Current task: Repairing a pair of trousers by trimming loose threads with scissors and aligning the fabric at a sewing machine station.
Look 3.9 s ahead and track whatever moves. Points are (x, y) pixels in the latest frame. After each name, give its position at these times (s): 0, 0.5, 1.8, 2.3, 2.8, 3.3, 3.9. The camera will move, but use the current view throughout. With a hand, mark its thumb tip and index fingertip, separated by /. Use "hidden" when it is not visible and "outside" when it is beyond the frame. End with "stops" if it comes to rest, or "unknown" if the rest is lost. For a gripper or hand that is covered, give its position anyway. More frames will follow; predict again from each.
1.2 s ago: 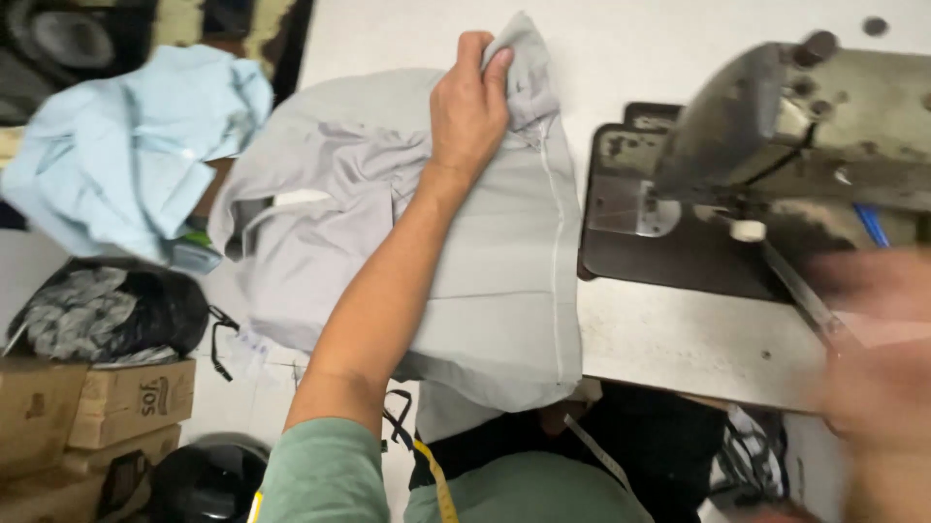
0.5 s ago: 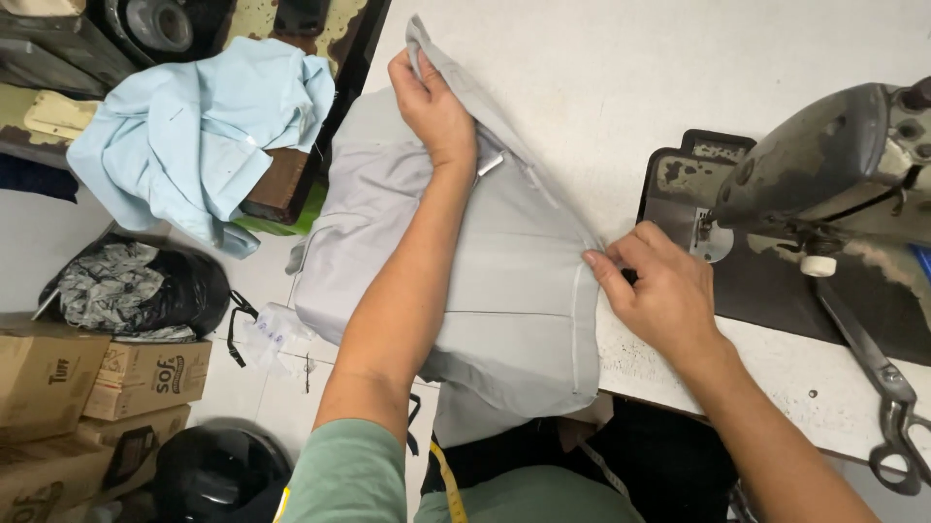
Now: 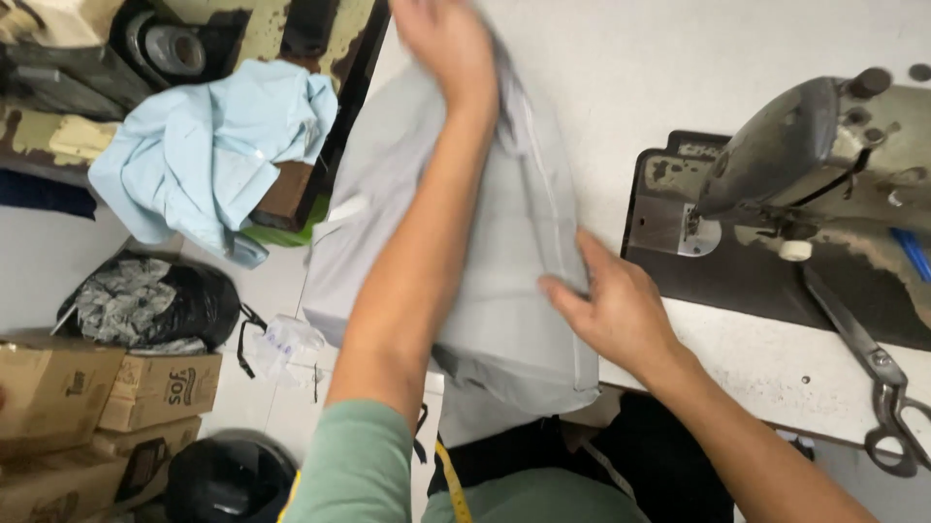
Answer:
light gray trousers: (480, 240) (434, 185) (445, 278) (458, 269) (461, 261) (456, 262) (471, 269)
metal tailor's scissors: (873, 357) (873, 357) (873, 357) (873, 357) hidden hidden (769, 331)
left hand: (420, 36)/(426, 35) (206, 191)/(268, 183) (325, 354)/(312, 339) (353, 337)/(358, 344) (377, 347)/(369, 355) (375, 350)/(375, 342) (371, 343)/(379, 349)
right hand: (550, 276)/(581, 264) (732, 121)/(712, 130) (547, 363)/(555, 309) (553, 356)/(547, 320) (453, 338)/(441, 289) (474, 340)/(461, 290) (781, 345)/(792, 315)

